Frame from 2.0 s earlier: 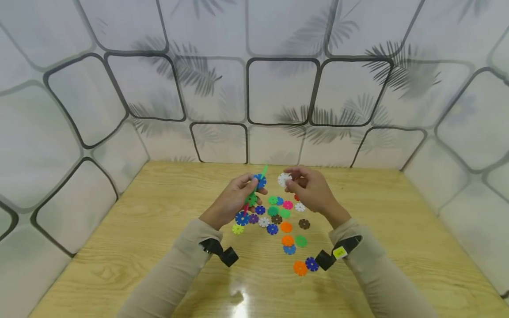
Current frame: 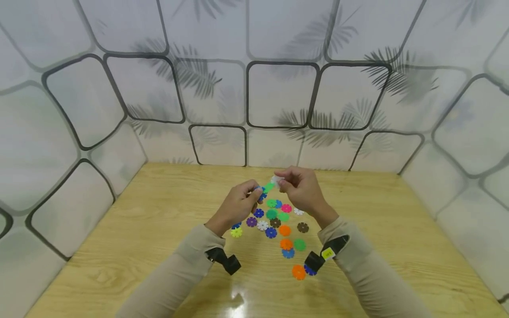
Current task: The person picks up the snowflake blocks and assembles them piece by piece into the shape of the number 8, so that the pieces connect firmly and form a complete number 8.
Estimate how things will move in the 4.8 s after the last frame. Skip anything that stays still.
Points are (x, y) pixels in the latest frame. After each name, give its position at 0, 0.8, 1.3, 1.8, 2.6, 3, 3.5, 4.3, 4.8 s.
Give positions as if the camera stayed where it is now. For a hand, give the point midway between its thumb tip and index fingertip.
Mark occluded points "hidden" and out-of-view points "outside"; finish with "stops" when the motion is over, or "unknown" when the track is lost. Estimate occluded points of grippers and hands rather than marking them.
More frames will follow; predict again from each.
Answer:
multicolored chain of snowflake blocks: (262, 194) (263, 198) (265, 190) (266, 190) (265, 193) (266, 193) (253, 179) (255, 174) (248, 178)
white snowflake block: (277, 181) (278, 187) (283, 184) (283, 185) (279, 189) (279, 188) (256, 144) (239, 143) (236, 146)
left hand: (262, 195) (263, 199) (264, 196) (265, 196) (263, 199) (264, 199) (256, 166) (250, 160) (239, 154)
right hand: (277, 179) (279, 187) (284, 183) (284, 184) (285, 188) (281, 188) (271, 191) (268, 201) (278, 229)

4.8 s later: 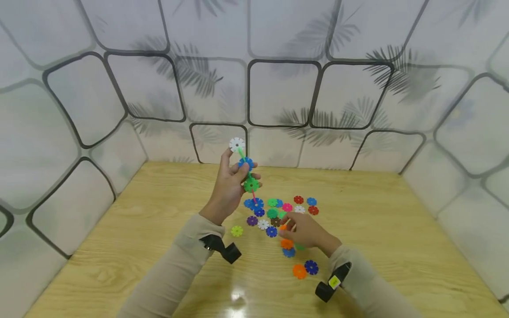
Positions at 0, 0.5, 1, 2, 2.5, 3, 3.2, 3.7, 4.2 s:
multicolored chain of snowflake blocks: (249, 177) (249, 182) (249, 192) (257, 199) stops
white snowflake block: (236, 145) (246, 151) (255, 161) (267, 171) (265, 169) (264, 172) (267, 174) (271, 178) (270, 178)
orange snowflake block: (287, 244) (291, 233) (286, 184) (277, 173) (275, 172) (273, 176) (275, 179) stops
left hand: (240, 153) (245, 154) (253, 160) (267, 170) (266, 169) (264, 172) (267, 174) (270, 178) (271, 178)
right hand: (278, 229) (288, 234) (285, 185) (281, 177) (278, 176) (284, 186) (277, 183) stops

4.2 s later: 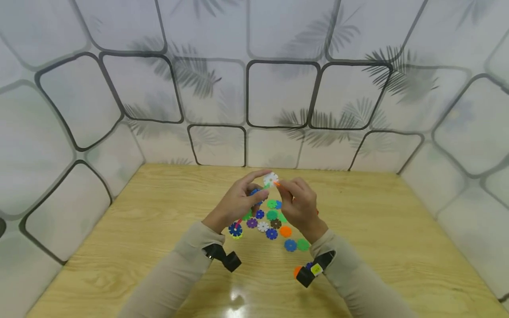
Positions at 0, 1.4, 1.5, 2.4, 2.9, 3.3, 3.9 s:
white snowflake block: (270, 180) (267, 181) (268, 182) (261, 171) (259, 172) (259, 174) (263, 181)
orange snowflake block: (278, 185) (279, 182) (279, 183) (272, 167) (270, 168) (270, 170) (276, 180)
brown snowflake block: (304, 228) (304, 228) (304, 228) (304, 228) (307, 221) (304, 207) (293, 184)
left hand: (271, 180) (268, 181) (268, 181) (262, 171) (262, 171) (263, 174) (269, 182)
right hand: (278, 185) (281, 183) (281, 183) (299, 219) (302, 226) (299, 213) (291, 181)

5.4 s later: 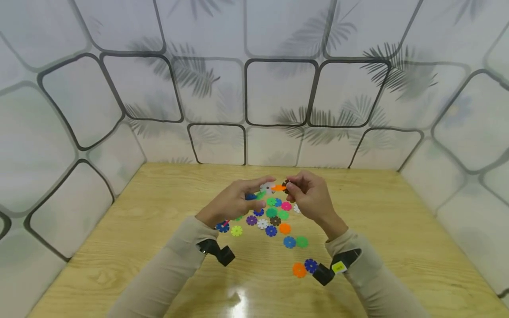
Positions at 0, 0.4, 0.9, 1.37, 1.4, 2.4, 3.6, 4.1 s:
multicolored chain of snowflake blocks: (251, 197) (248, 194) (246, 194) (245, 195) (245, 196) (246, 211) (246, 217) (247, 219)
white snowflake block: (268, 187) (263, 181) (256, 175) (250, 177) (250, 177) (256, 182) hidden hidden
orange snowflake block: (279, 188) (274, 181) (267, 172) (261, 172) (261, 172) (264, 181) stops
brown snowflake block: (287, 185) (285, 180) (276, 169) (271, 169) (271, 169) (274, 176) stops
light blue snowflake block: (289, 242) (289, 242) (289, 242) (291, 229) (291, 225) (285, 181) stops
left hand: (272, 190) (268, 181) (261, 174) (259, 177) (259, 176) (272, 175) stops
right hand: (287, 184) (288, 178) (282, 232) (286, 229) (286, 226) (286, 183) stops

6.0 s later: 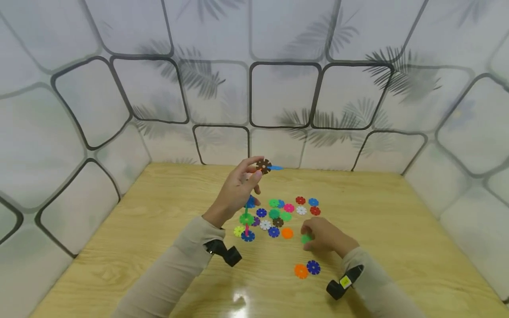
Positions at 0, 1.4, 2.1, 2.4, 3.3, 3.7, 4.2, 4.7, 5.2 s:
multicolored chain of snowflake blocks: (251, 201) (254, 200) (253, 205) (253, 207) (255, 214) (255, 212) (250, 205) stops
brown snowflake block: (263, 166) (268, 176) (269, 181) (269, 182) (275, 185) (272, 182) (263, 179) stops
light blue snowflake block: (276, 168) (280, 179) (281, 185) (281, 185) (287, 188) (284, 185) (275, 180) stops
light green snowflake block: (306, 239) (295, 182) (294, 186) (294, 187) (297, 188) (297, 185) (286, 179) stops
dark blue snowflake block: (313, 267) (313, 267) (313, 267) (313, 267) (313, 267) (313, 267) (313, 267) (312, 253) (309, 208)
left hand: (262, 164) (268, 175) (270, 180) (272, 182) (280, 185) (277, 180) (268, 176) stops
right hand: (302, 240) (291, 182) (289, 185) (290, 185) (294, 185) (293, 181) (298, 251) (308, 254) (305, 211)

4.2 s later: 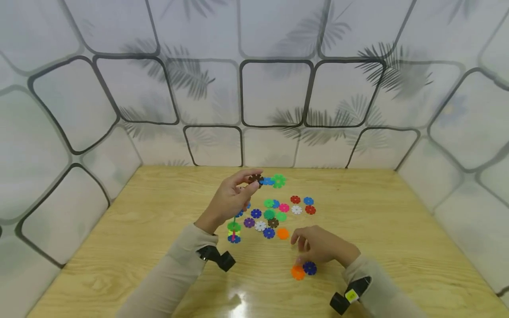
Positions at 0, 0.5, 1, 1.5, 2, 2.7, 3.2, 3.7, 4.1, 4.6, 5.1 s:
multicolored chain of snowflake blocks: (243, 208) (241, 208) (241, 211) (251, 213) (258, 215) (267, 220) (264, 222) (257, 226) (256, 224) (250, 220) (250, 220)
brown snowflake block: (256, 180) (254, 180) (256, 180) (263, 182) (263, 184) (260, 192) (256, 193) (253, 194) (252, 192) (245, 189) (244, 190)
light blue snowflake block: (268, 181) (265, 181) (267, 180) (274, 182) (273, 180) (269, 187) (265, 188) (261, 191) (261, 188) (254, 186) (253, 187)
light green snowflake block: (278, 181) (277, 181) (277, 180) (284, 180) (284, 176) (277, 180) (273, 182) (272, 184) (270, 183) (263, 179) (263, 181)
dark blue snowflake block: (309, 268) (307, 254) (303, 210) (295, 187) (296, 181) (292, 182) (285, 183) (282, 187) (281, 185) (275, 183) (275, 184)
right hand: (293, 252) (303, 255) (300, 212) (294, 187) (297, 184) (291, 182) (285, 185) (283, 187) (281, 186) (297, 180) (279, 230)

